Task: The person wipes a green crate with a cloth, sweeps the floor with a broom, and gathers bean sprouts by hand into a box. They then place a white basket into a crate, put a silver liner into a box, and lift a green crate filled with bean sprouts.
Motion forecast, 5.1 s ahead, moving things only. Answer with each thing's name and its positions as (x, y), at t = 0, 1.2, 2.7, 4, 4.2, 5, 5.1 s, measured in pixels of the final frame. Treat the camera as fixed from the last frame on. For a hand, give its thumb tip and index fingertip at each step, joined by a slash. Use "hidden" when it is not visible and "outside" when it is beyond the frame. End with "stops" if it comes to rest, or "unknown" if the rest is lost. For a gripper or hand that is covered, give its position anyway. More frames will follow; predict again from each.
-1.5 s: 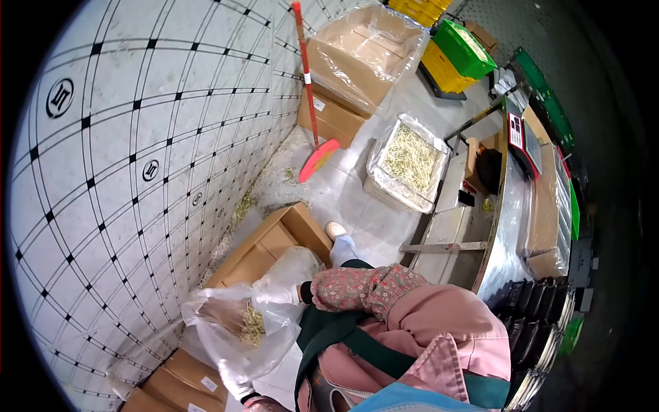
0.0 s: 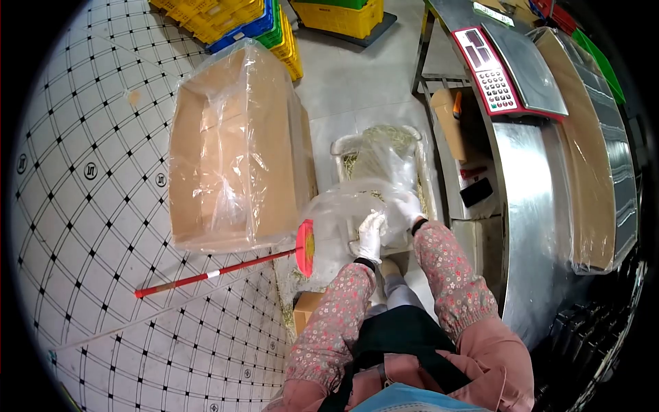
clear plastic bag with sprout scraps: (369, 191) (392, 194) (389, 197) (387, 186) stops
left hand: (381, 219)/(382, 216) (396, 252)/(392, 244) (371, 215)/(359, 196) (229, 227)/(225, 237) (226, 227)/(222, 237) (361, 349)/(368, 351) (356, 342)/(362, 348)
right hand: (391, 198)/(391, 194) (386, 224)/(389, 225) (398, 232)/(403, 223) (340, 182)/(345, 181) (265, 159)/(271, 157) (360, 269)/(365, 263) (361, 275)/(364, 270)

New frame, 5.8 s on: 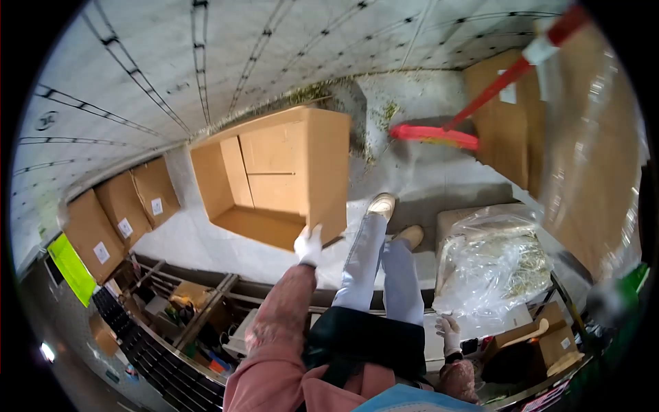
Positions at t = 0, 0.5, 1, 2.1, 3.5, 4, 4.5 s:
plain open cardboard box: (273, 177) (243, 325) hidden hidden hidden hidden hidden
right hand: (443, 320)/(442, 315) (382, 407)/(428, 365) unknown

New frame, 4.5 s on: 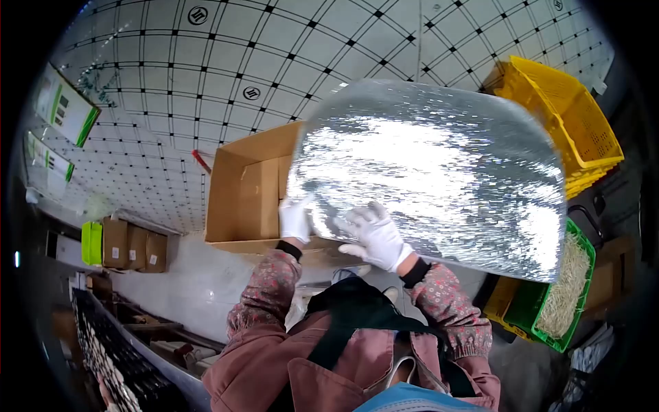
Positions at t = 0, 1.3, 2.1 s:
silver foil liner: (427, 175) (365, 184) (365, 184)
left hand: (309, 197)/(304, 187) (336, 178)/(337, 166) (518, 305)/(522, 301)
right hand: (350, 241)/(349, 215) (469, 267)/(477, 256) (493, 311)/(492, 309)

